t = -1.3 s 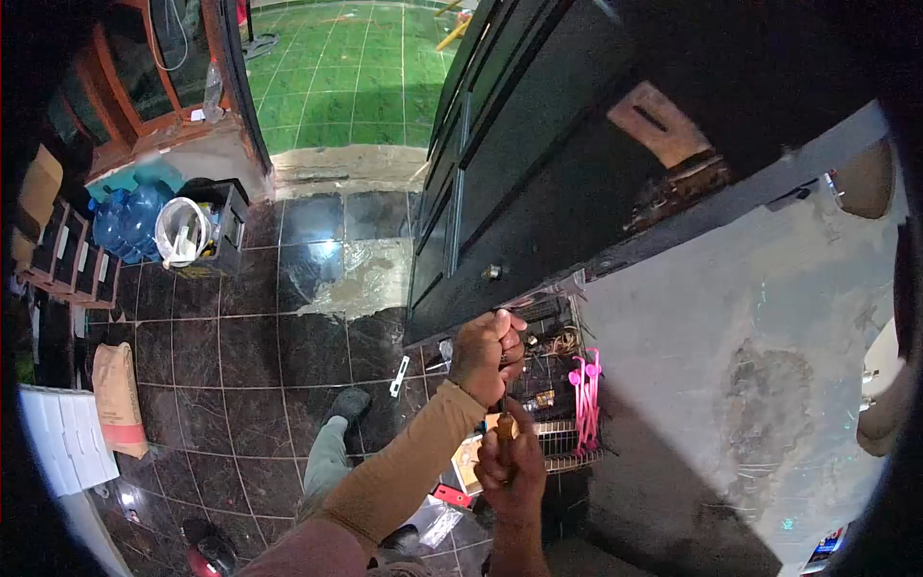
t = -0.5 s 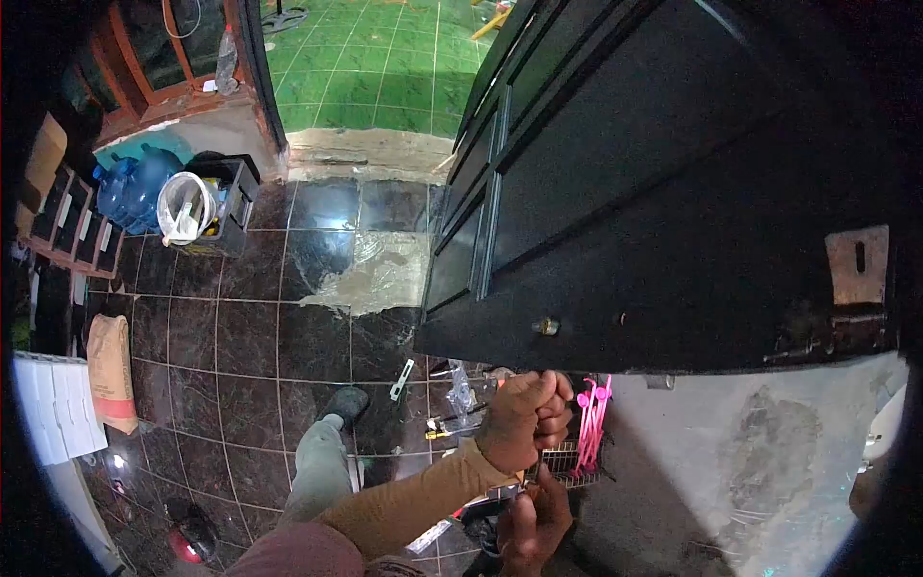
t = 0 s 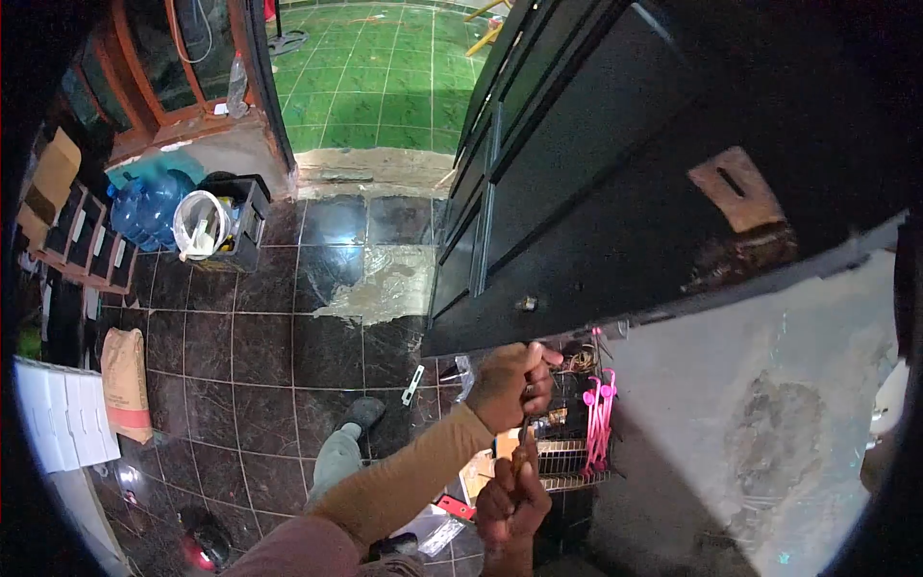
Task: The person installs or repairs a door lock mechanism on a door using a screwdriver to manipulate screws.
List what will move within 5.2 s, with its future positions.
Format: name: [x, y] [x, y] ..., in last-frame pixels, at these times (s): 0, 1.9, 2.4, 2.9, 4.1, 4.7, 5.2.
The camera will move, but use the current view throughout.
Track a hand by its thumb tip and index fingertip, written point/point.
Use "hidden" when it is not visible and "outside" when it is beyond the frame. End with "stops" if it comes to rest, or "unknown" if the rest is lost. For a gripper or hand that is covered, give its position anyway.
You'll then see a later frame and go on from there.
black paneled door: [606, 188] [498, 335] hidden hidden [529, 303] [534, 297] [538, 295]
amber-handled screwdriver: [522, 447] [456, 438] [454, 429] [451, 419] hidden hidden hidden
long yellow-and-black screwdriver: [465, 434] [465, 434] [465, 434] hidden [542, 433] stops
left hand: [537, 342]/[556, 358] [552, 324]/[562, 286] unknown
right hand: [533, 470]/[524, 435] [448, 440]/[460, 433] unknown

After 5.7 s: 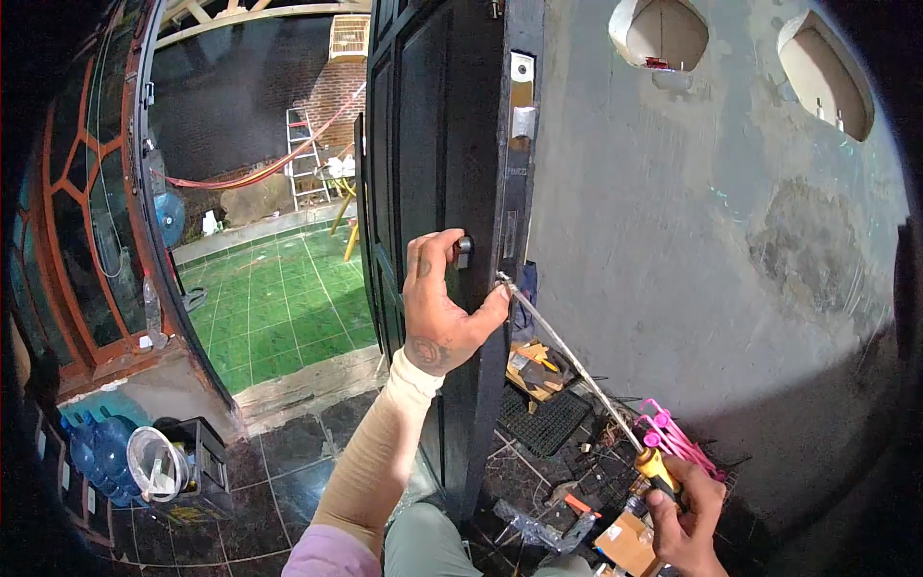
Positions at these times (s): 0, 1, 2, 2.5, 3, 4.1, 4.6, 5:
black paneled door: [454, 238] [459, 225] [439, 237] [442, 226] [461, 221] [520, 278] [512, 265] [510, 253]
long yellow-and-black screwdriver: [609, 408] [661, 381] [682, 402] [689, 401] [694, 386] [563, 549] [567, 549] [571, 549]
small lock screw: [502, 278] [509, 274] [507, 286] [514, 287] [520, 273] hidden hidden hidden
left hand: [496, 290]/[461, 237] [466, 255]/[468, 236] [496, 325]/[432, 242] [499, 319]/[438, 241] [525, 309]/[465, 236] [525, 288]/[477, 230] [528, 303]/[471, 233] [517, 304]/[470, 234]
right hand: [654, 493]/[662, 461] [762, 465]/[743, 419] [729, 459]/[726, 422] [721, 483]/[719, 427] [747, 466]/[755, 432] [558, 549]/[573, 539] [540, 527]/[552, 517] [529, 528]/[542, 518]

